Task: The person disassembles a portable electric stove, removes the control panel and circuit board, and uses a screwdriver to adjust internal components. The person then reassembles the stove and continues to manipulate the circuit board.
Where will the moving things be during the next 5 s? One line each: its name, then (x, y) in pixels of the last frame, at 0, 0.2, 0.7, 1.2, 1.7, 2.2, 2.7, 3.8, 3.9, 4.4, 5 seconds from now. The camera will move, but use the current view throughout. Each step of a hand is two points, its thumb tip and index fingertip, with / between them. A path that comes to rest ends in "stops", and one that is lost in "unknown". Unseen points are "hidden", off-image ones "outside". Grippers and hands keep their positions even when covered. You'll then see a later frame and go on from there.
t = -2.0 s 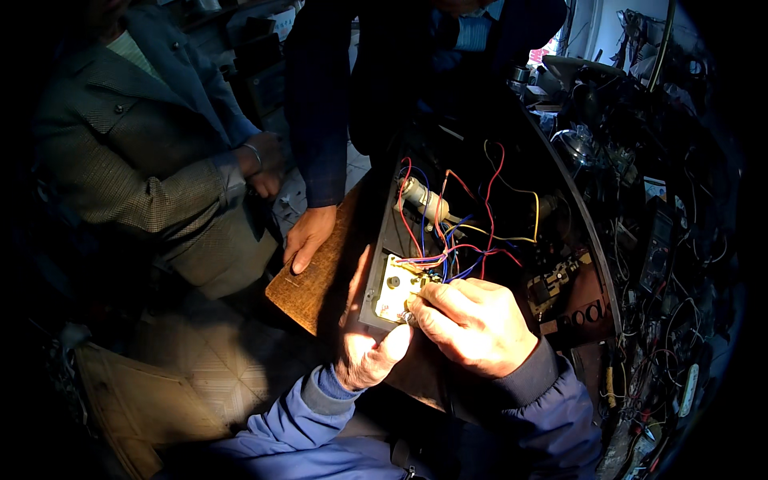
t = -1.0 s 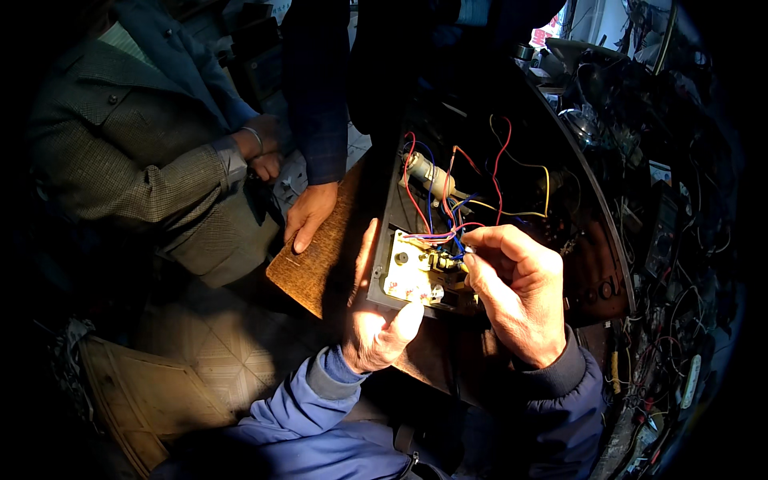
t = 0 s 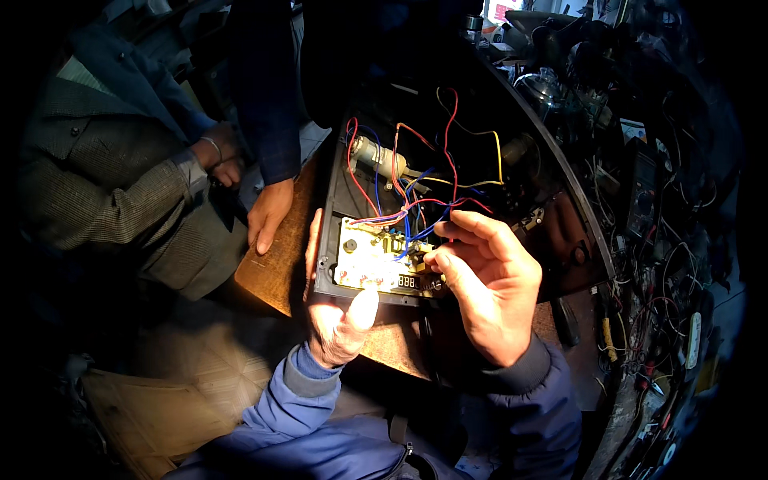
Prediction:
black stove top cover with control panel: (542, 192) (542, 192) (538, 196) (536, 195) (531, 187) (530, 189) (530, 196) (524, 206) (528, 205) (539, 201) (545, 200)
left hand: (371, 288)/(341, 229) (368, 294)/(330, 227) (377, 293)/(355, 247) (388, 283)/(382, 259) (406, 298)/(392, 261) (397, 304)/(381, 268) (384, 300)/(360, 256) (393, 297)/(391, 283) (397, 298)/(397, 281) (395, 304)/(384, 272) (398, 304)/(405, 284)
right hand: (448, 258)/(458, 216) (490, 319)/(511, 300) (494, 310)/(513, 278) (500, 303)/(515, 277) (502, 293)/(510, 280) (504, 289)/(510, 282) (498, 290)/(509, 280) (491, 302)/(503, 278) (498, 294)/(506, 279) stops

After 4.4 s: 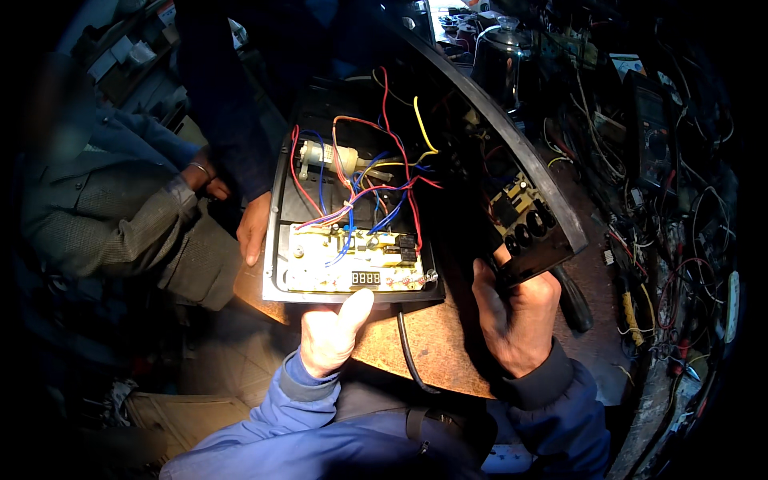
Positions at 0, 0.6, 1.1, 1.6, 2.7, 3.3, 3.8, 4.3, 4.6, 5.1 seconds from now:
black stove top cover with control panel: (502, 162) (500, 157) (486, 150) (483, 144) (482, 164) stops
left hand: (367, 297)/(361, 266) (367, 298)/(378, 276) (381, 297)/(387, 274) (386, 296)/(393, 272) (397, 304)/(402, 276) (378, 304)/(383, 277) (366, 296)/(382, 282) (353, 295)/(352, 262) (353, 291)/(353, 259) (354, 277)/(354, 248)
right hand: (483, 272)/(487, 259) (481, 274)/(484, 264) (482, 270)/(490, 261) (484, 268)/(489, 262) (568, 284)/(580, 253) (569, 299)/(583, 274) (563, 303)/(578, 276) (609, 303)/(626, 288) (640, 324)/(653, 316) (557, 311)/(577, 295)

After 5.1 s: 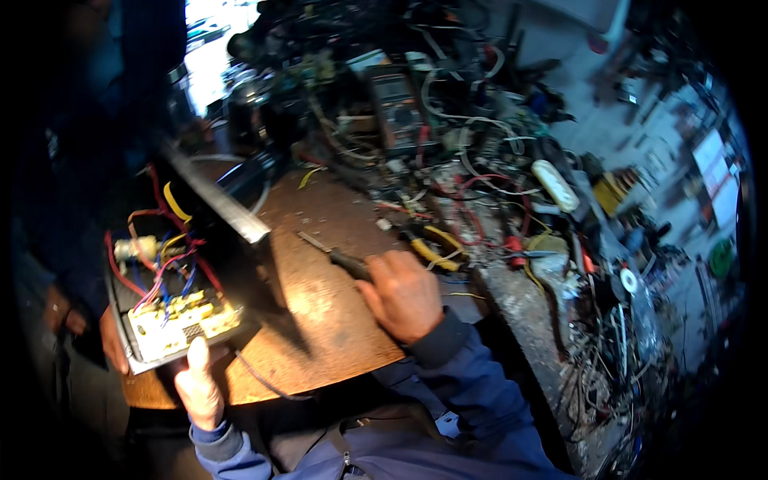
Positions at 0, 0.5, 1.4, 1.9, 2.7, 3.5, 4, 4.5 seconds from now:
red-handled screwdriver: (515, 250) (515, 250) (529, 242) (601, 238) (273, 311) (166, 225) (177, 274) (171, 268)
left hand: (197, 340)/(188, 319) (188, 331)/(185, 311) (235, 340)/(232, 315) (236, 344)/(232, 316) (230, 344)/(227, 321) (221, 340)/(225, 323) (217, 339)/(225, 318) (222, 338)/(229, 315)
right hand: (365, 285)/(373, 264) (359, 254)/(373, 246) (534, 246)/(545, 244) (609, 248)/(626, 228) (282, 318)/(318, 242) (165, 198)/(177, 157) (189, 273)/(204, 186) (181, 246)/(183, 205)

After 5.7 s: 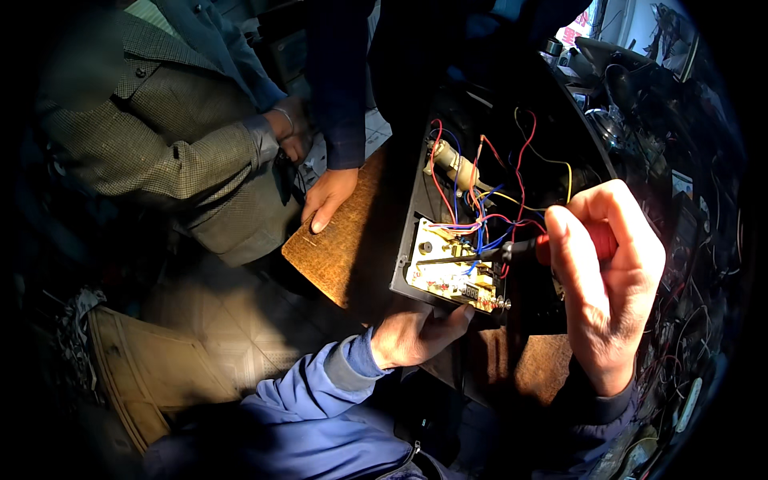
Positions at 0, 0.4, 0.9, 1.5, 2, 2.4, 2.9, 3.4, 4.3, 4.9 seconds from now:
black stove base with circuit board and wires: (462, 214) (459, 216) (462, 214) (482, 237) (490, 249) (498, 261) (498, 266) (510, 260) (533, 260) (550, 266)
red-handled screwdriver: (540, 248) (555, 244) (560, 225) (553, 224) (546, 219) (537, 223) (540, 225) (545, 223) (572, 222) (643, 301)
left hand: (466, 312)/(475, 285) (463, 309)/(473, 278) (459, 305)/(461, 281) (378, 255)/(380, 240) (404, 264)/(414, 243) (401, 264)/(407, 246) (398, 259)/(406, 244) (395, 255)/(411, 245) (407, 258)/(425, 234) (387, 275)/(354, 181)
right hand: (555, 218)/(572, 209) (541, 228)/(562, 204) (531, 217)/(556, 181) (535, 215)/(556, 182) (536, 213)/(560, 177) (521, 214)/(548, 187) (527, 218)/(551, 203) (524, 209)/(554, 203) (553, 196)/(576, 202) (637, 268)/(667, 259)

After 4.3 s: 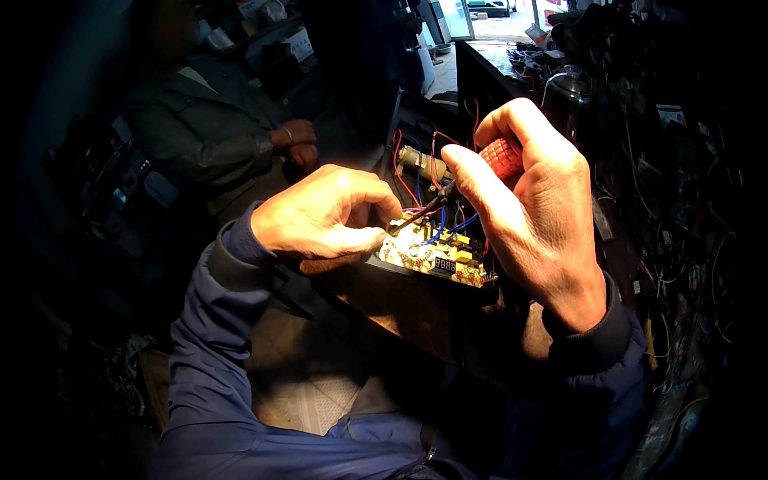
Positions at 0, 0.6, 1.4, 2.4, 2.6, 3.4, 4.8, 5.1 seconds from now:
black stove base with circuit board and wires: (432, 202) (431, 197) (448, 192) (422, 193) (424, 192) (427, 195) (418, 199) (418, 200)
red-handled screwdriver: (486, 168) (562, 208) (580, 337) (520, 335) (517, 334) (513, 374) (519, 350) (532, 377)
left hand: (382, 242)/(396, 221) (360, 253)/(339, 194) (377, 249)/(380, 221) (417, 282)/(421, 254) (418, 282)/(426, 255) (410, 288)/(411, 254) (413, 280)/(413, 256) (402, 279)/(400, 258)
right hand: (456, 152)/(483, 151) (536, 177)/(573, 157) (578, 333)/(604, 333) (501, 350)/(556, 328) (501, 350)/(554, 322) (478, 378)/(489, 352) (498, 369)/(553, 343) (516, 392)/(575, 376)

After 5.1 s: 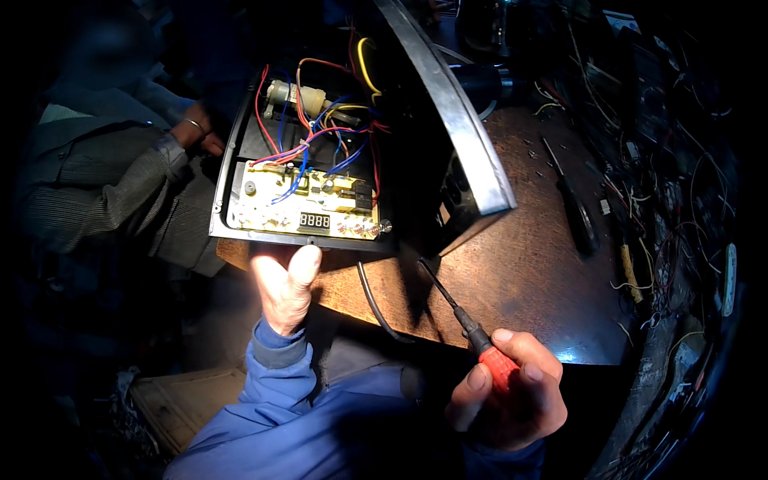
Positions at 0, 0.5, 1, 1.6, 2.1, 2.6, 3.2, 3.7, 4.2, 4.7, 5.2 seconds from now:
black stove top cover with control panel: (450, 126) (450, 126) (450, 126) (450, 126) (450, 126) (450, 126) (450, 126) (450, 126) (429, 86) (452, 90) (464, 87)
red-handled screwdriver: (487, 354) (580, 301) (607, 258) (616, 267) (610, 304) (574, 355) (489, 344) (542, 320) (455, 275) (474, 266) (490, 260)
left hand: (306, 246)/(304, 218) (463, 318)/(475, 274) (530, 192)/(528, 182) (529, 266)/(551, 222) (299, 254)/(277, 215) (321, 252)/(297, 203) (299, 243)/(296, 196) (339, 240)/(333, 213) (342, 235)/(346, 212) (356, 235)/(353, 211) (213, 217)/(238, 155)
right hand: (472, 369)/(545, 354) (563, 307)/(615, 302) (598, 252)/(628, 239) (614, 262)/(639, 250) (628, 307)/(656, 281) (606, 353)/(622, 327) (511, 349)/(478, 321) (531, 374)/(569, 336) (440, 251)/(444, 237) (460, 242)/(464, 225) (472, 237)/(477, 207)

